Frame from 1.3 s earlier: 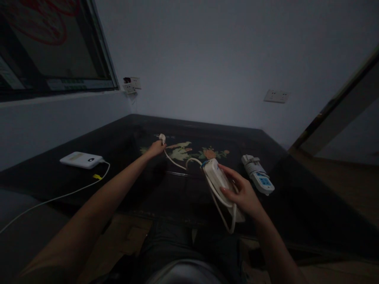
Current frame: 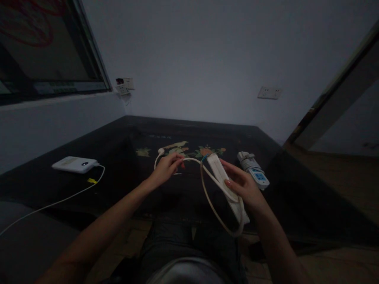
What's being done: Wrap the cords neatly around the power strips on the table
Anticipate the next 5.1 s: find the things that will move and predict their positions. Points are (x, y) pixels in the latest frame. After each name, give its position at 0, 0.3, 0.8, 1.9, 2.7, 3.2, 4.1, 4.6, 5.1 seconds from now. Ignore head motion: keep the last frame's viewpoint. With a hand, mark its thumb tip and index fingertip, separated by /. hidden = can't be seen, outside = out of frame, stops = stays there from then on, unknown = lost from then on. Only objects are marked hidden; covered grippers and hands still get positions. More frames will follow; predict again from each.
white Philips power strip with cord and plug: (227, 186) (233, 187) (234, 186) (235, 169) (219, 172) (219, 173) (217, 176) stops
left hand: (183, 160)/(185, 160) (198, 172)/(201, 175) (163, 152)/(162, 146) (191, 164)/(187, 167) (194, 160)/(196, 157) (195, 175)/(199, 170) (198, 158)/(196, 157) (208, 149)/(211, 156) (201, 170)/(205, 162)
right hand: (223, 180)/(219, 161) (229, 178)/(225, 161) (230, 175)/(227, 159) (236, 157)/(232, 142) (218, 163)/(221, 149) (217, 165)/(220, 152) (214, 167)/(217, 154) stops

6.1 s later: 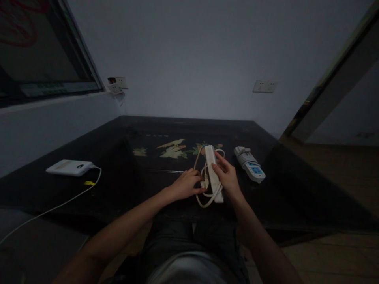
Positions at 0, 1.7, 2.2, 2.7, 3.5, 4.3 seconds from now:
left hand: (207, 191)/(205, 184) (54, 111)/(77, 120) (79, 114)/(106, 127) (156, 147)/(148, 141) (160, 158)/(160, 152) (159, 154)/(159, 150)
right hand: (212, 164)/(215, 153) (207, 160)/(211, 143) (199, 166)/(203, 153) (206, 161)/(208, 155) (234, 169)/(235, 165) (237, 164)/(235, 158)

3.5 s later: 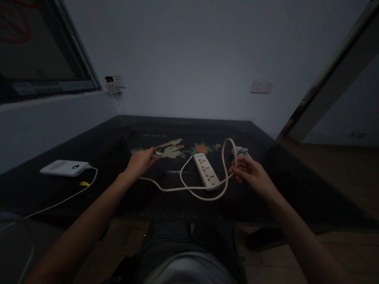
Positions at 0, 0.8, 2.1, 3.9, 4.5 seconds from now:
left hand: (158, 158)/(157, 152) (157, 154)/(157, 150) (155, 148)/(162, 151) (151, 160)/(150, 156) (163, 150)/(161, 144)
right hand: (232, 169)/(233, 165) (235, 164)/(232, 158) (272, 175)/(263, 181) (286, 194)/(270, 196) (234, 175)/(230, 180)

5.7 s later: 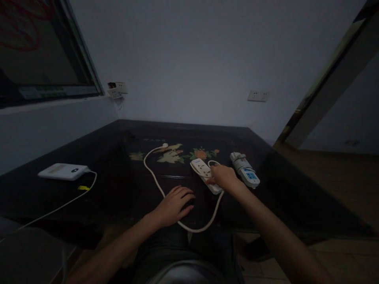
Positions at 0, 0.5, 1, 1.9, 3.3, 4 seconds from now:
white Philips power strip with cord and plug: (206, 175) (206, 175) (204, 173) (227, 116) (334, 27) (184, 153)
left hand: (192, 207)/(197, 200) (191, 205)/(197, 200) (190, 197)/(196, 193) (224, 183)/(210, 154) (210, 176)/(217, 162) (181, 152)/(180, 143)
right hand: (208, 183)/(211, 173) (204, 183)/(207, 171) (203, 178)/(205, 166) (232, 115)/(224, 109) (276, 75)/(297, 36) (191, 176)/(194, 146)

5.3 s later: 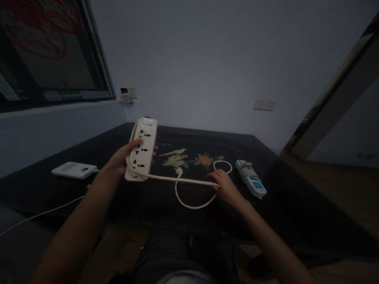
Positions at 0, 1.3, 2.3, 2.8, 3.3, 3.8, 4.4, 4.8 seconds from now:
white Philips power strip with cord and plug: (141, 149) (132, 160) (150, 162) (148, 160) (150, 158) (156, 161) (184, 169) (185, 173)
left hand: (139, 137)/(148, 139) (139, 155)/(141, 156) (155, 157)/(159, 158) (153, 154)/(157, 155) (155, 153)/(161, 153) (161, 155)/(167, 156) (185, 158)/(193, 159) (186, 164)/(194, 164)
right hand: (208, 185)/(206, 181) (246, 75)/(248, 75) (212, 129)/(213, 128) (215, 124)/(210, 123) (234, 117)/(232, 118) (229, 116)/(228, 117) (211, 131)/(211, 130) (207, 150)/(206, 149)

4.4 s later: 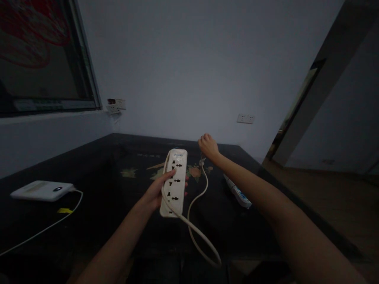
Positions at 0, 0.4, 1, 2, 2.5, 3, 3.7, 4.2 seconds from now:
white Philips power strip with cord and plug: (174, 182) (175, 187) (176, 200) (181, 206) (187, 218) (190, 219) (188, 211) (186, 213)
left hand: (176, 172)/(183, 172) (176, 178)/(184, 177) (178, 189)/(184, 190) (169, 194)/(177, 186) (194, 216)/(185, 190) (192, 215)/(194, 203) (188, 209)/(185, 193) (183, 208)/(185, 196)
right hand: (200, 144)/(200, 143) (197, 162)/(195, 161) (205, 160)/(199, 157) (189, 228)/(181, 218) (201, 217)/(193, 211) (211, 214)/(202, 205) (193, 223)/(186, 213) (206, 206)/(194, 203)

